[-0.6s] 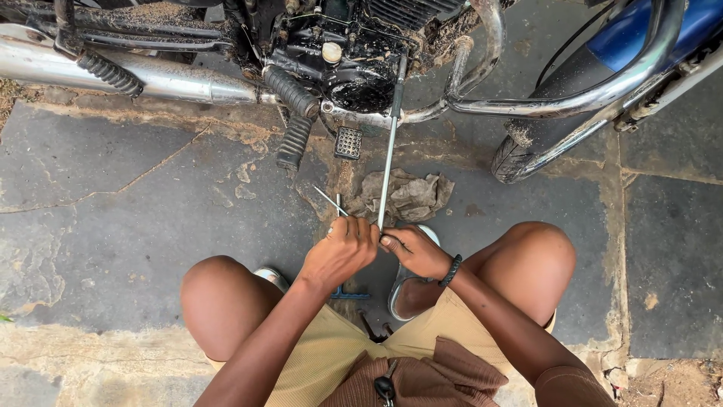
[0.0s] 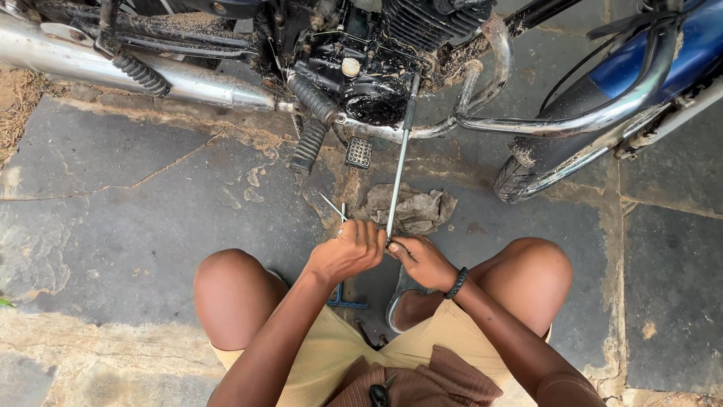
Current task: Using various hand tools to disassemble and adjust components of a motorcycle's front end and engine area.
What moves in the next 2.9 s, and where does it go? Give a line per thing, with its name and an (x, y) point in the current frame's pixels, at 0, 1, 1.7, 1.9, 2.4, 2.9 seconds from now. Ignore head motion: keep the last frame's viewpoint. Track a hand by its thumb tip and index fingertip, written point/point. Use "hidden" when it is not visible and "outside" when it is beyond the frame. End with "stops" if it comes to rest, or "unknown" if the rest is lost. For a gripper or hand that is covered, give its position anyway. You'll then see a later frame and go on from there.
left hand: (367, 232)/(358, 243) (409, 205)/(408, 158) (365, 240)/(350, 227) (352, 227)/(346, 226) (358, 222)/(351, 228) (375, 238)/(357, 230)
right hand: (388, 245)/(398, 256) (372, 237)/(371, 241) (375, 235)/(385, 248) (375, 235)/(383, 251) (379, 236)/(381, 249) (389, 237)/(397, 248)

